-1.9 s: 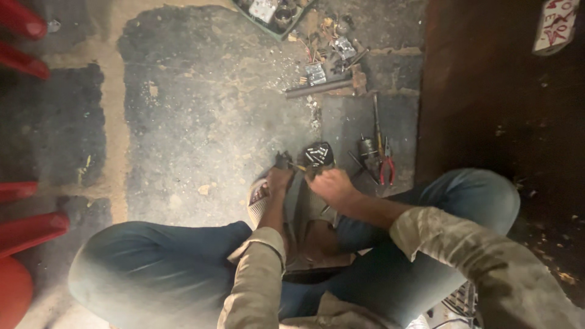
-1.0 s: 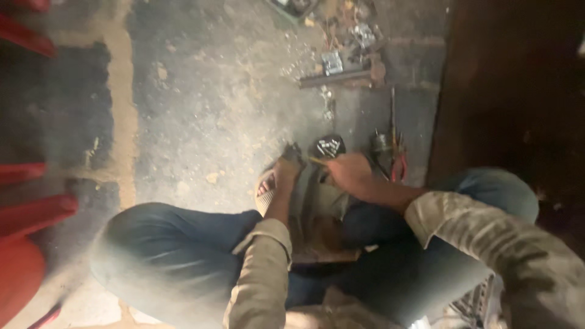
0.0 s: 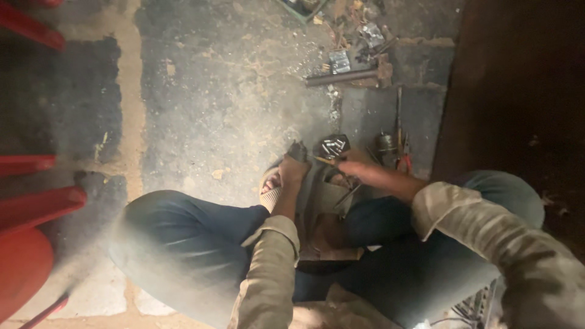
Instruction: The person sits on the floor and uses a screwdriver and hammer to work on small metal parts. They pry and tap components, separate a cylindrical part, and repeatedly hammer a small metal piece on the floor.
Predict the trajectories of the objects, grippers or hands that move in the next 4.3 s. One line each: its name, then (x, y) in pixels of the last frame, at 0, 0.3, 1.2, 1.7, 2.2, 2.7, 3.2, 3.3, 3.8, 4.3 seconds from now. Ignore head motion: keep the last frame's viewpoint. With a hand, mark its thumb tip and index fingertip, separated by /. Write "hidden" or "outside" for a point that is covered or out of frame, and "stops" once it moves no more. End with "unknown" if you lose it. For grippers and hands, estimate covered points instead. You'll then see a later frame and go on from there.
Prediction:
green and yellow screwdriver: (326, 162) (323, 162) (323, 163) (328, 158) (330, 159) (320, 151) (327, 175) (325, 170) (327, 182) (327, 171)
dark cylindrical motor housing: (297, 154) (295, 153) (297, 154) (297, 152) (301, 153) (291, 159) (301, 161) (300, 158) (299, 167) (300, 163)
left hand: (311, 160)/(287, 154) (311, 156)/(294, 147) (310, 156)/(299, 138) (311, 157)/(289, 150) (312, 157)/(291, 147) (305, 165)/(281, 157) (314, 165)/(292, 156) (312, 163)/(293, 156) (309, 175)/(293, 174) (311, 170)/(288, 164)
right hand: (333, 172)/(335, 169) (336, 178)/(338, 173) (339, 186)/(338, 184) (337, 180)/(341, 170) (340, 170)/(347, 167) (332, 154)/(328, 150) (338, 192)/(338, 189) (340, 186)/(338, 180) (337, 196)/(335, 183) (334, 184)/(338, 178)

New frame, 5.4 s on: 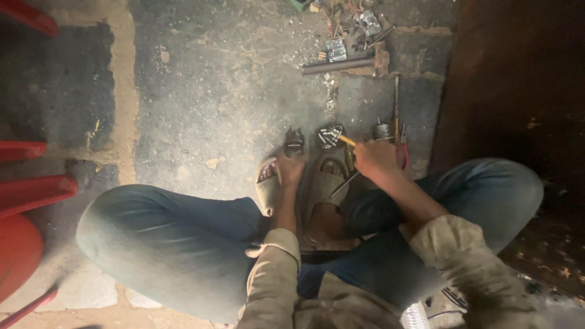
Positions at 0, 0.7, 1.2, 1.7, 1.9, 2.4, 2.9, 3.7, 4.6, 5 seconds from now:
green and yellow screwdriver: (348, 141) (394, 162) stops
dark cylindrical motor housing: (293, 146) (327, 141) (329, 145) (330, 144) (329, 147) (325, 145) (312, 141) (300, 134) stops
dark round motor end cap: (293, 135) (337, 130) (341, 136) (347, 128) (349, 127) (355, 133) (348, 140) (342, 127) (337, 97) (343, 1)
left hand: (310, 154)/(297, 146) (325, 136)/(329, 130) (322, 138)/(323, 132) (323, 139)/(324, 132) (321, 137)/(327, 143) (306, 128)/(323, 132) (293, 127)/(315, 129) (280, 123)/(301, 123) (273, 125)/(293, 121) (273, 126)/(295, 122)
right hand: (356, 154)/(361, 152) (333, 124)/(337, 116) (319, 136)/(342, 128) (331, 123)/(345, 123) (332, 124)/(347, 126) (358, 109)/(348, 127) (343, 127)/(339, 124) (334, 123)/(337, 119) (343, 70)/(335, 76) (361, 1)/(346, 6)

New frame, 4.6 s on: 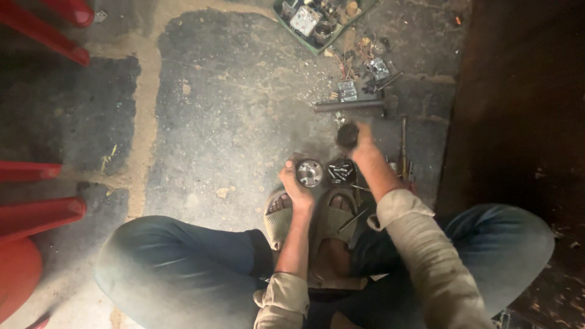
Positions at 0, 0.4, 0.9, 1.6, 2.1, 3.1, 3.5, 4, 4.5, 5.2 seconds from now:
green and yellow screwdriver: (367, 190) (367, 190) (367, 190) (367, 190) (393, 202) (410, 160) (425, 135) (413, 135) (404, 136) (404, 136)
dark cylindrical motor housing: (309, 173) (310, 174) (305, 173) (309, 176) (307, 177) (304, 178) (305, 179) (302, 178) (285, 179) (309, 179)
dark round motor end cap: (347, 136) (357, 54) hidden hidden hidden hidden hidden hidden hidden hidden
metal motor armature: (394, 174) (394, 174) (394, 174) (394, 174) (394, 174) (393, 159) (385, 151) stops
metal T-handle wrench: (353, 219) (353, 219) (353, 219) (367, 224) (368, 202) hidden hidden hidden (410, 153) (410, 153)
left hand: (288, 163)/(307, 159) (288, 164)/(308, 160) (296, 154)/(305, 158) (311, 157)/(310, 160) (308, 160)/(307, 163) (306, 162)/(303, 164) (307, 162)/(305, 165) (304, 163)/(306, 162) (294, 189)/(291, 181) (318, 187)/(316, 171)
right hand: (354, 112)/(346, 117) (374, 55)/(360, 58) (394, 149)/(389, 156) (364, 201)/(360, 207) (374, 187)/(363, 192) (392, 154)/(404, 154) (409, 138)/(408, 136) (434, 116)/(430, 107) outside outside

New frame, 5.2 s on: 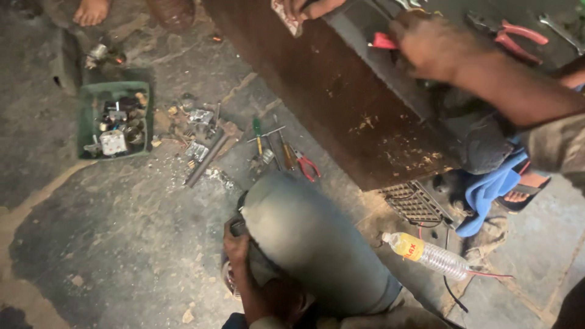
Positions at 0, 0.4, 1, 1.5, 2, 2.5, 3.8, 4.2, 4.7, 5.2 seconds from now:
dark cylindrical motor housing: (238, 228) (231, 228) (232, 228) (235, 227) (226, 229) (7, 258) (200, 252) (202, 253) (205, 245) (208, 250)
red-handled screwdriver: (386, 42) (399, 23) outside outside (397, 38) (263, 99) (203, 221) (204, 231) (196, 233) (202, 236)
thin metal rod: hidden hidden hidden hidden hidden (258, 139) (236, 194) stops
left hand: (249, 226)/(238, 216) (242, 221)/(231, 219) (244, 219)/(234, 218) (246, 218)/(235, 216) (238, 220)/(225, 217) (57, 254)/(8, 248) (220, 245)/(188, 244) (220, 244)/(191, 245) (217, 241)/(194, 240) (214, 238)/(204, 241)
right hand: (405, 69)/(398, 35) (419, 46)/(404, 25) outside (405, 1)/(406, 6) (404, 52)/(405, 30) (278, 98)/(259, 85) (208, 221)/(199, 211) (206, 229)/(198, 221) (201, 232)/(188, 227) (199, 237)/(185, 231)

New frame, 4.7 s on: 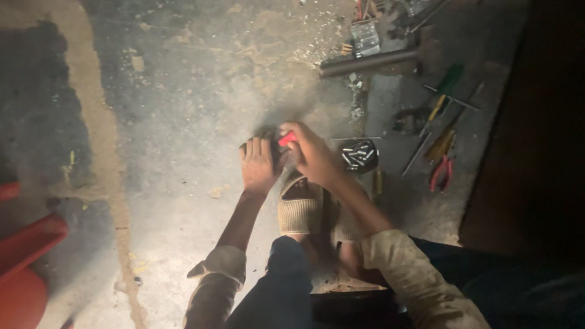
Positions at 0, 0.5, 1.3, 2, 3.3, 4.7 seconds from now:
red-handled screwdriver: (288, 140) (283, 140) (279, 135) (277, 129) (273, 132) (274, 125)
hammer: (381, 61) (381, 61) (381, 61) (381, 61) outside outside
left hand: (288, 153)/(270, 132) (286, 145)/(276, 139) (283, 140)/(274, 142) (282, 133)/(272, 136) (280, 134)/(270, 131) (283, 128)/(271, 128)
right hand: (292, 142)/(285, 126) (286, 147)/(279, 127) (332, 142)/(332, 137) (358, 113)/(351, 115) (418, 19)/(413, 23) outside

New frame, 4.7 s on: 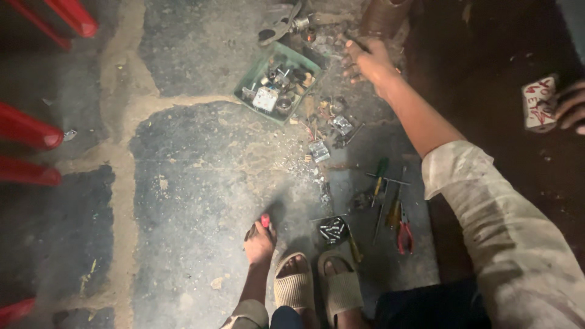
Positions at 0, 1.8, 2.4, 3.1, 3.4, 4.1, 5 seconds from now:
dark cylindrical motor housing: (261, 232) (259, 239) (260, 240) (263, 250) (264, 248) (265, 251) (270, 248)
red-handled screwdriver: (265, 221) (265, 227) (246, 217) (237, 235) (254, 233) (255, 239) (271, 243)
hammer: (361, 50) hidden (314, 262) (307, 267) (306, 267) (305, 267) (294, 230)
left hand: (272, 223)/(262, 224) (271, 230)/(263, 231) (259, 224)/(254, 224) (254, 234)/(248, 234) (265, 235)/(258, 234) (265, 240)/(260, 237) (277, 242)/(266, 238)

